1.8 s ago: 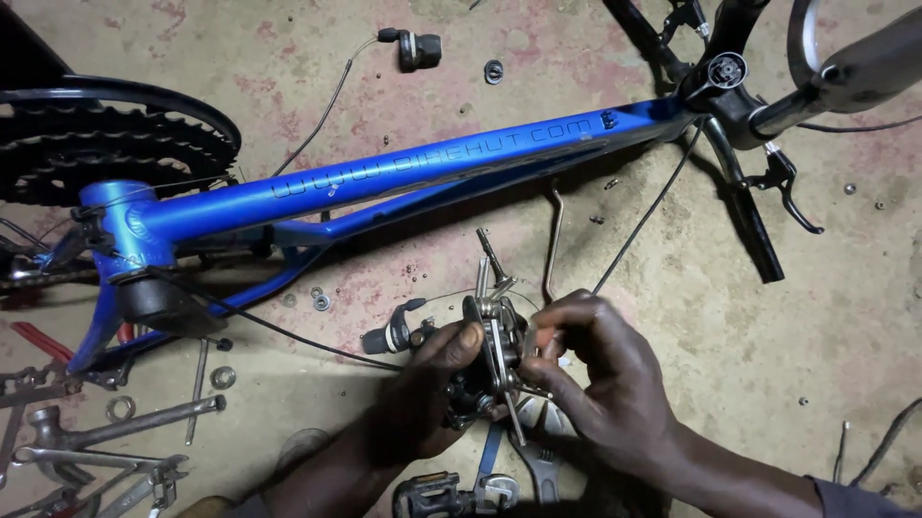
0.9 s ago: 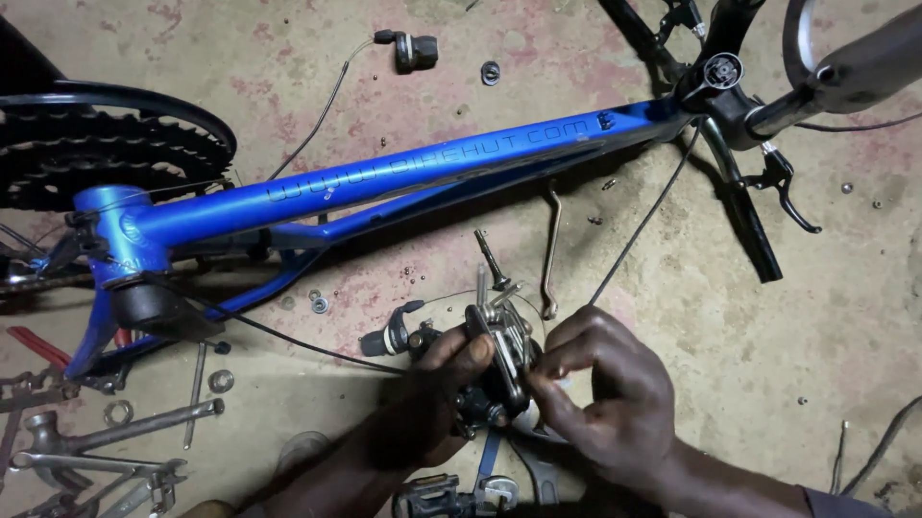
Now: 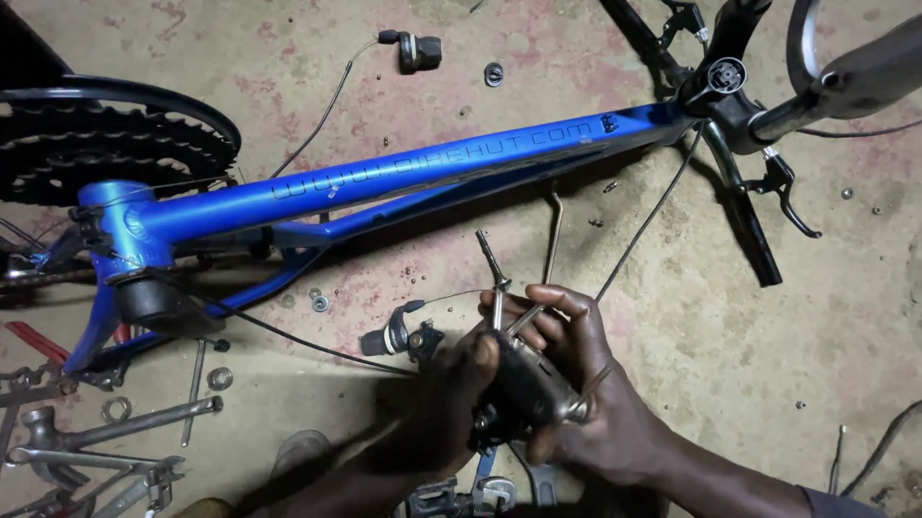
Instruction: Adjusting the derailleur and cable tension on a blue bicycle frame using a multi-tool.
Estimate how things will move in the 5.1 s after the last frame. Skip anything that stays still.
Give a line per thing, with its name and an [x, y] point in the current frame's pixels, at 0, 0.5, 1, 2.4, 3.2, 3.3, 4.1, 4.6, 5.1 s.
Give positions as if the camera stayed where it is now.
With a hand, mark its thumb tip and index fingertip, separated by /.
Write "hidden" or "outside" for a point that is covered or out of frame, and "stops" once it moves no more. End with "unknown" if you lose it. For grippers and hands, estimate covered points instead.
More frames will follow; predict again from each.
folding multi-tool: [530, 380] [531, 400] [526, 383] [549, 438] [558, 456] [558, 458] [540, 438] [555, 427] [556, 444]
black and silver brake caliper: [490, 423] [487, 426] [492, 426] [476, 361] [474, 358] [474, 358] [473, 362] [482, 370] [478, 408]
black brake cable: [647, 223] [647, 223] [647, 223] [603, 233] [608, 234] [608, 234] [621, 244] [628, 245] [633, 247]
left hand: [486, 340]/[525, 357] [506, 349]/[554, 366] [477, 330]/[546, 353] [441, 274]/[504, 359] [429, 274]/[496, 359] [429, 274]/[496, 359] [420, 292]/[494, 379] [418, 360]/[514, 335] [509, 455]/[508, 373]
right hand: [536, 454]/[527, 291] [499, 470]/[524, 313] [503, 412]/[530, 326] [526, 379]/[532, 438] [524, 389]/[531, 442] [525, 387]/[529, 444] [515, 402]/[525, 454] [521, 402]/[549, 452] [505, 456]/[537, 469]

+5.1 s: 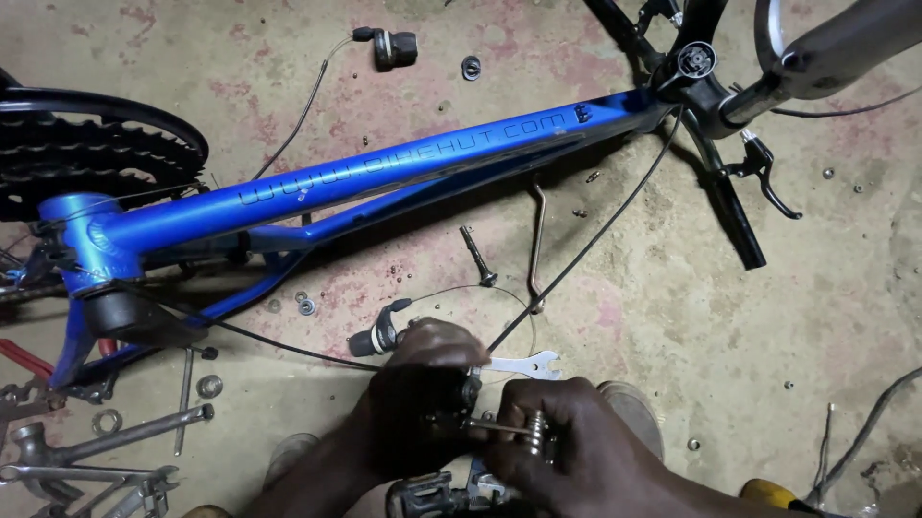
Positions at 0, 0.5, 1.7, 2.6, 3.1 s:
folding multi-tool: [536, 435] [559, 380] [499, 349] stops
black and silver brake caliper: [454, 403] [386, 353] [471, 441] [466, 433] [464, 430]
black brake cable: [599, 235] [564, 229] [600, 243] [589, 234] [590, 239]
left hand: [484, 449]/[485, 367] [436, 360]/[409, 333] [512, 430]/[494, 412] unknown
right hand: [485, 449]/[516, 461] [517, 382]/[542, 401] [528, 331]/[514, 357] [516, 334]/[505, 357] [520, 334]/[505, 361]

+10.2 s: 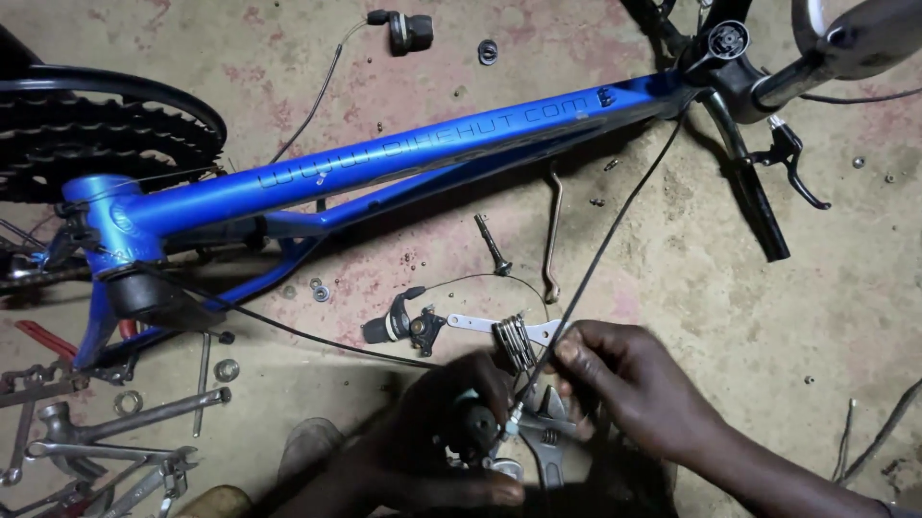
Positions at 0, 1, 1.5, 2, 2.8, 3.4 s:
black and silver brake caliper: [475, 427] [492, 364] [488, 382] [480, 389] [461, 391] [470, 410]
black brake cable: [605, 242] [660, 234] [654, 231] [638, 235] [648, 235] [640, 242]
left hand: outside [449, 382]/[519, 341] [467, 399]/[532, 359] [484, 410]/[525, 378] [516, 438]/[483, 406] [530, 475]/[492, 425]
right hand: [556, 345]/[554, 385] [536, 388]/[543, 383] [541, 402]/[535, 388] [536, 411]/[539, 410] [531, 408]/[537, 401] [525, 424]/[543, 422]

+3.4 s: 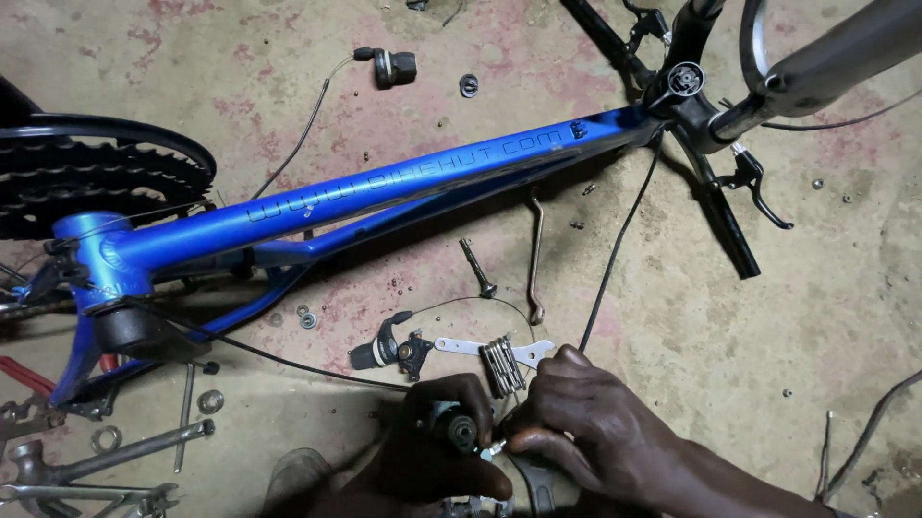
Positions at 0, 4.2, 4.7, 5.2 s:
right hand: [508, 440]/[525, 438] [553, 421]/[548, 432] [541, 429]/[541, 439] [540, 429]/[540, 433]

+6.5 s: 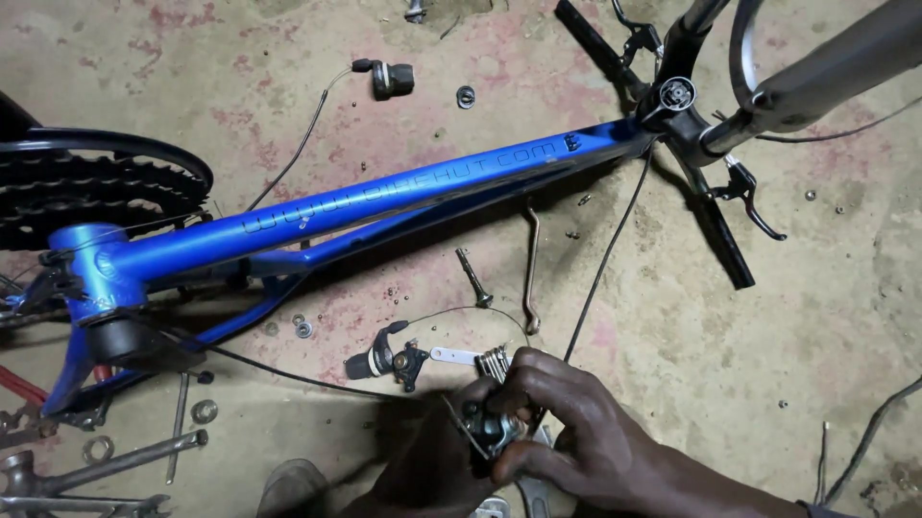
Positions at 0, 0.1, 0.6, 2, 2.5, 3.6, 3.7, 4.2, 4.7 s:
black and silver brake caliper: [490, 427] [489, 431] [462, 406] [410, 368] [364, 331] [376, 324] [377, 321] [382, 317] [388, 343]
black brake cable: [598, 273] [599, 274] [594, 263] [572, 261] [537, 254] [523, 261] [523, 260] stops
flat silver wrench: [470, 357] [470, 357] [470, 357] [470, 357] [470, 357] [433, 379] [429, 379] [429, 371] [429, 388]
left hand: outside/[495, 479] [527, 504]/[490, 420] [493, 431]/[460, 373] [407, 392]/[400, 343] [373, 355]/[367, 311] [311, 292]/[396, 298] [313, 288]/[402, 295] [331, 296]/[407, 293] [325, 290]/[425, 323]
right hand: [487, 473]/[497, 417] [508, 470]/[496, 412] [501, 419]/[485, 362] [475, 367]/[471, 348] [521, 361]/[503, 345] [518, 408]/[499, 391] [512, 408]/[487, 379] [516, 407]/[495, 371] [499, 421]/[475, 383]

